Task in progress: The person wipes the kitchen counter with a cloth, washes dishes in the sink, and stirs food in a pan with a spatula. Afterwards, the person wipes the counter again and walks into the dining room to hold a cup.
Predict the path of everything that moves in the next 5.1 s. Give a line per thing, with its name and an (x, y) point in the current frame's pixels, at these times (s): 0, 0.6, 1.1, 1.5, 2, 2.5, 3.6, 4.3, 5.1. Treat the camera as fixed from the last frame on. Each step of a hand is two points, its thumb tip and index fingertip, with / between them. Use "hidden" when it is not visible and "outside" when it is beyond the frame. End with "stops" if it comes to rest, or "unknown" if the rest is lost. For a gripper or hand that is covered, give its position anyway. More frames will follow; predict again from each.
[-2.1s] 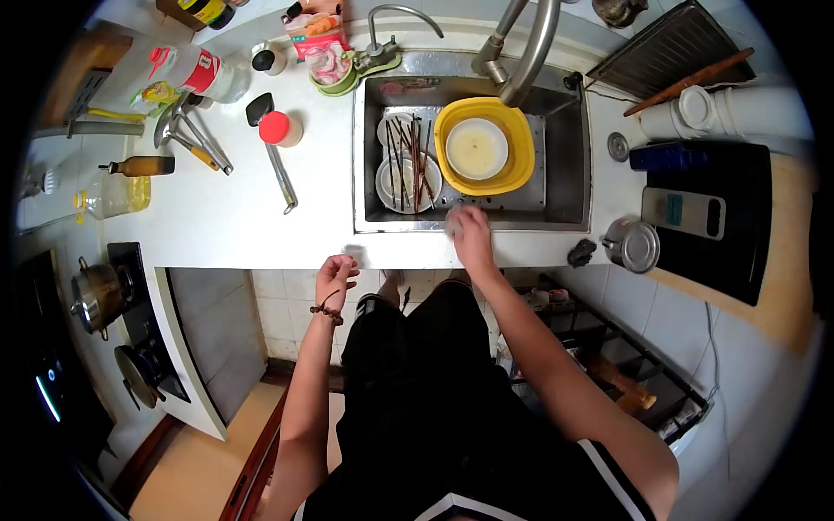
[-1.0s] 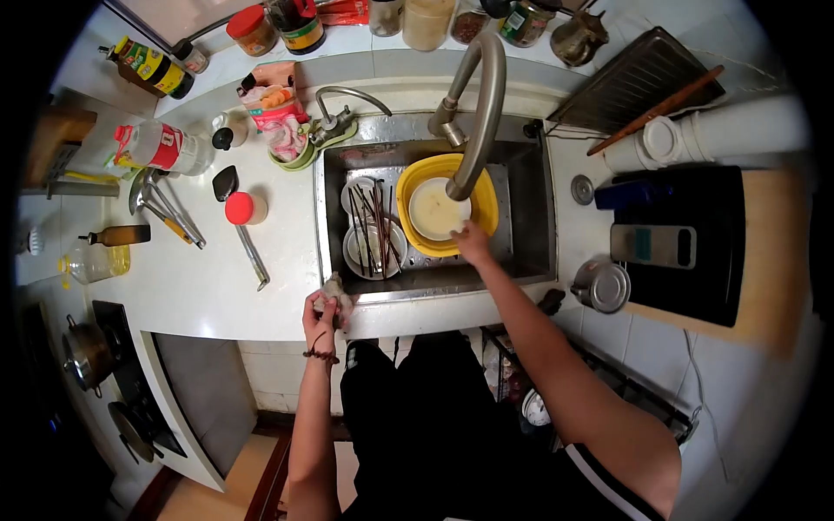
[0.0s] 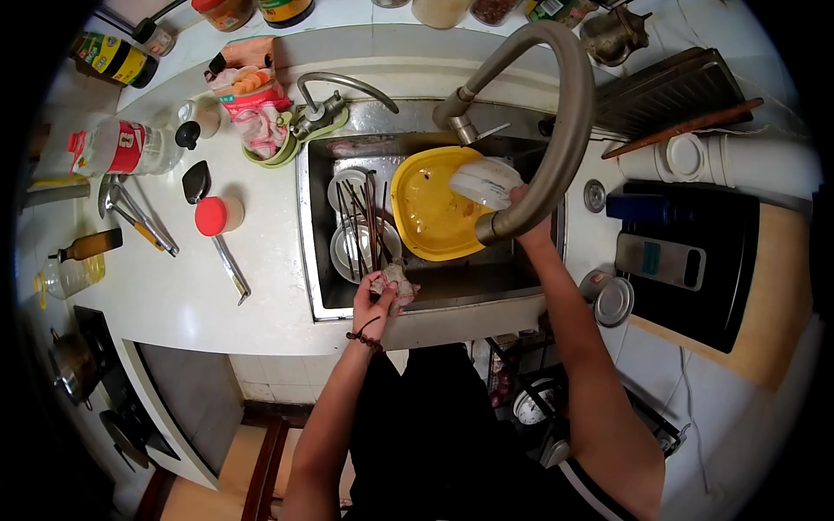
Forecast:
small pinkish-grey cloth: (396, 285) (425, 277) (363, 307) (346, 327) (352, 333) (350, 336) (346, 335) (413, 267) (435, 273)
white bowl: (486, 184) (455, 221) (366, 246) (336, 267) (339, 276) (335, 282) (339, 278) (426, 216) (443, 215)
yellow plastic basin: (443, 203) (443, 203) (444, 204) (467, 222) (495, 227) (503, 230) (478, 202) (449, 204) (449, 204)
left hand: (395, 280)/(389, 272) (424, 249)/(420, 257) (355, 280)/(357, 280) (331, 301)/(337, 298) (335, 312)/(341, 307) (332, 316)/(340, 312) (332, 315)/(338, 311) (417, 242)/(419, 242) (419, 261)/(439, 258)
right hand: (515, 202)/(515, 194) (492, 237)/(500, 236) (494, 221)/(505, 216) (510, 239)/(507, 227) (539, 228)/(534, 218) (540, 238)/(540, 233) (518, 221)/(520, 215) (500, 151)/(512, 120) (427, 292)/(432, 264)

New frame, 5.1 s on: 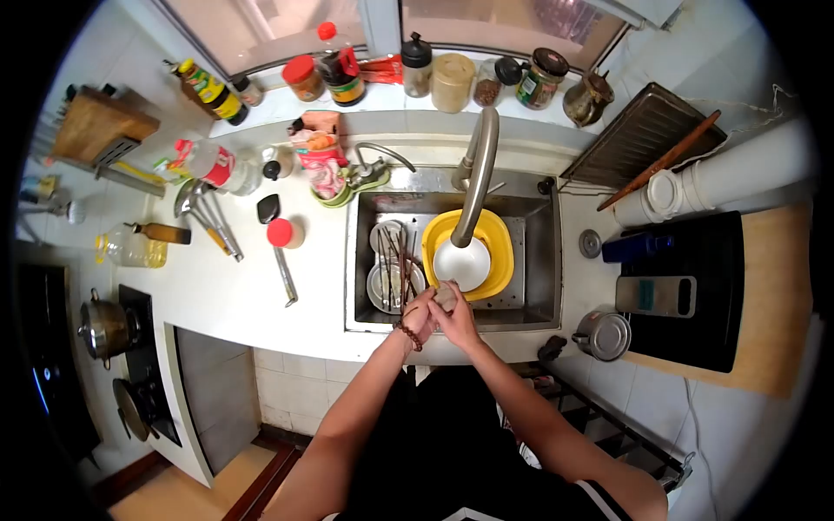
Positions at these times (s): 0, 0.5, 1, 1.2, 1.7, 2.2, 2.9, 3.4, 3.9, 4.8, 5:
small pinkish-grey cloth: (444, 297) (512, 270) (359, 305) (327, 316) (309, 330) (306, 320) (306, 320) (306, 320) (306, 320) hidden hidden
dark spatula with steel handle: (279, 253) (279, 253) (279, 253) (279, 253) (279, 253) (279, 253) (279, 253) (276, 244) (257, 246) (122, 374) (108, 370)
left hand: (430, 281)/(446, 283) (378, 313)/(385, 317) (356, 327)/(355, 318) (326, 339)/(321, 327) (277, 371)/(286, 368) (241, 411)/(250, 408) (181, 359)/(190, 357) (235, 321)/(245, 314) (197, 331)/(205, 327) (123, 427)/(120, 429) (124, 432)/(122, 431)
right hand: (433, 304)/(440, 286) (495, 262)/(499, 264) (350, 315)/(350, 293) (320, 331)/(314, 304) (307, 344)/(292, 327) (247, 342)/(242, 331) (205, 332)/(207, 327) (270, 300)/(278, 293) (247, 301)/(251, 295) (113, 393)/(109, 387) (98, 382)/(92, 381)

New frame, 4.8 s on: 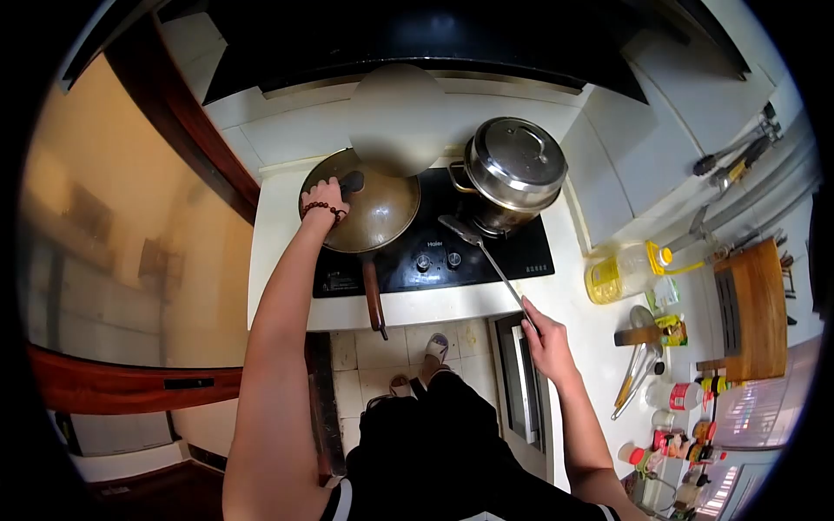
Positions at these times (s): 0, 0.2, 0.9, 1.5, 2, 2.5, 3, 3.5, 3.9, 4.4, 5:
dark spatula with steel handle: (493, 263) (485, 215) (413, 228) (390, 204) (381, 175) (377, 193) (397, 221) (403, 213) (401, 195) (386, 228) (393, 218)
round wok lid with black handle: (361, 199) (359, 196) (268, 223) (267, 226) (264, 228) (265, 229) (268, 230) (269, 233) (265, 237) (260, 244) (262, 245)
left hand: (342, 201)/(329, 184) (328, 194)/(322, 183) (239, 252)/(235, 244) (236, 256)/(232, 250) (234, 258)/(230, 251) (235, 261)/(232, 253) (239, 260)/(236, 253) (241, 264)/(237, 256) (240, 269)/(236, 262) (239, 278)/(233, 271) (242, 280)/(235, 273)
right hand: (527, 320)/(527, 297) (530, 258)/(522, 230) (437, 217)/(418, 215) (389, 204)/(378, 195) (380, 174)/(369, 169) (375, 194)/(365, 189) (403, 226)/(391, 212) (406, 226)/(405, 219) (405, 208)/(402, 202) (407, 231)/(405, 233) (405, 224)/(404, 225)

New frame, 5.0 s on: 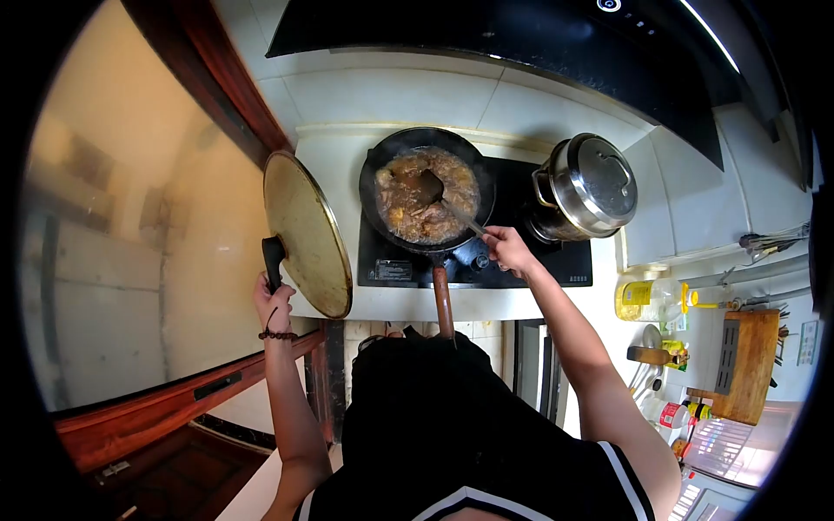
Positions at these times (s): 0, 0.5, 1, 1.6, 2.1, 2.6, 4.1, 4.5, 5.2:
dark spatula with steel handle: (456, 212) (451, 222) (472, 213) (511, 220) (573, 308) (614, 409) (588, 292) (534, 239) (471, 241)
round wok lid with black handle: (308, 234) (310, 232) (317, 224) (326, 211) (342, 204) (355, 207) (354, 225) (338, 238) (317, 225)
left hand: (289, 284)/(280, 275) (291, 281)/(281, 272) (295, 273)/(286, 263) (297, 257)/(291, 243) (308, 253)/(303, 236) (321, 260)/(315, 243) (325, 277)/(316, 261) (311, 288)/(303, 273) (288, 275)/(279, 262)
right hand: (484, 233)/(479, 232) (484, 244)/(479, 246) (513, 243)/(502, 246) (576, 269)/(561, 270) (683, 341)/(668, 342) (724, 385)/(711, 391) (682, 357)/(668, 361) (594, 280)/(579, 283) (514, 283)/(502, 282)

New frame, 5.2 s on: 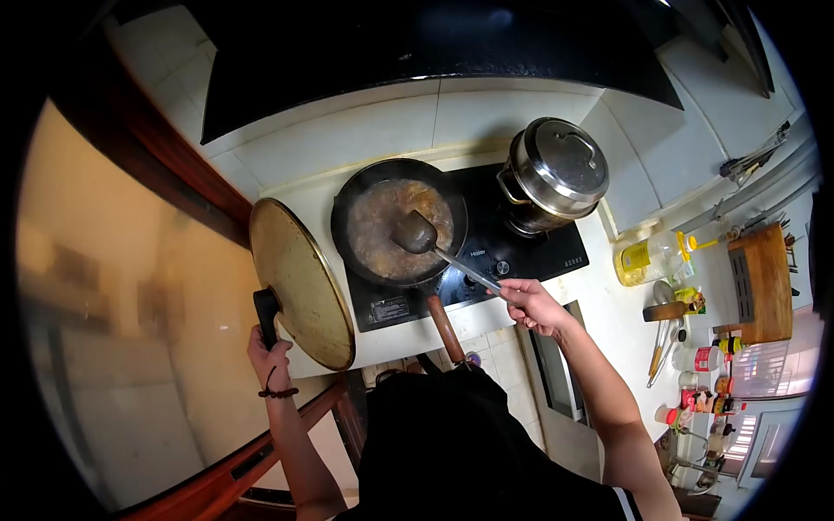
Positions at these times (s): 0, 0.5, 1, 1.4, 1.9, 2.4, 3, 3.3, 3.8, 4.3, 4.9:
dark spatula with steel handle: (451, 260) (448, 261) (446, 255) (452, 212) (415, 244) (460, 258) (434, 244) (461, 222) (473, 207) (433, 218) (440, 216)
round wok lid with black handle: (301, 284) (292, 281) (285, 285) (291, 286) (288, 291) (287, 293) (288, 291) (287, 290) (291, 294) (299, 304) (300, 301)
left hand: (286, 338)/(275, 328) (276, 334)/(266, 322) (270, 335)/(261, 329) (273, 337)/(264, 327) (273, 344)/(264, 333) (273, 343)/(263, 335) (272, 342)/(263, 334) (275, 343)/(265, 332) (282, 352)/(271, 344) (293, 364)/(280, 355) (293, 359)/(282, 349)
right hand: (504, 288)/(492, 291) (499, 293)/(488, 295) (496, 285)/(489, 278) (477, 233)/(472, 223) (454, 260)/(434, 244) (523, 267)/(501, 254) (476, 266)/(459, 246) (499, 233)/(496, 227) (502, 203)/(497, 201) (456, 222)/(457, 228) (484, 216)/(476, 210)

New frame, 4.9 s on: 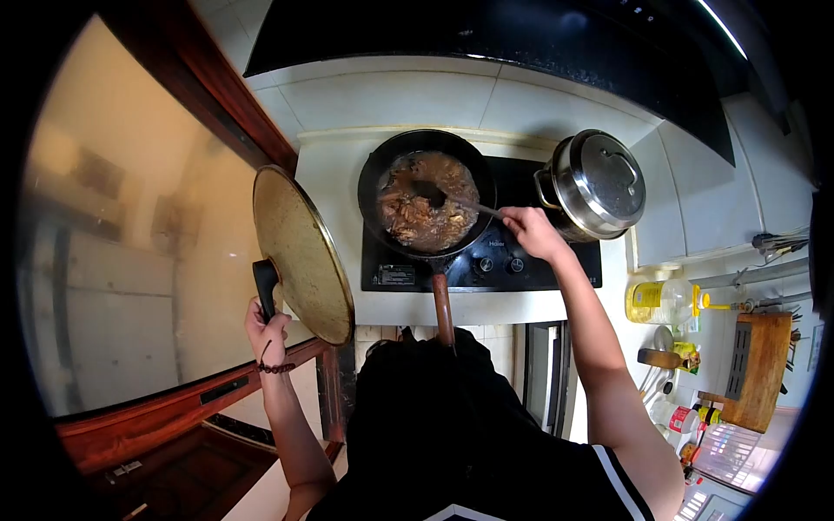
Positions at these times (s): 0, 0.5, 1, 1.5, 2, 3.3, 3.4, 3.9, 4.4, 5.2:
dark spatula with steel handle: (464, 203) (460, 160) (445, 184) (440, 175) (425, 186) (427, 208) (421, 222) (463, 227) (437, 235) (485, 198)
left hand: (283, 311)/(274, 299) (285, 306)/(276, 296) (285, 303)/(276, 292) (287, 300)/(278, 290) stops
right hand: (509, 214)/(502, 206) (491, 171)/(483, 167) (484, 192)/(476, 186) (476, 192)/(475, 184) (460, 203)/(456, 201) (475, 228)/(471, 225) (469, 237)/(465, 234) (510, 241)/(504, 235) (475, 250)/(474, 259) (512, 213)/(511, 211)

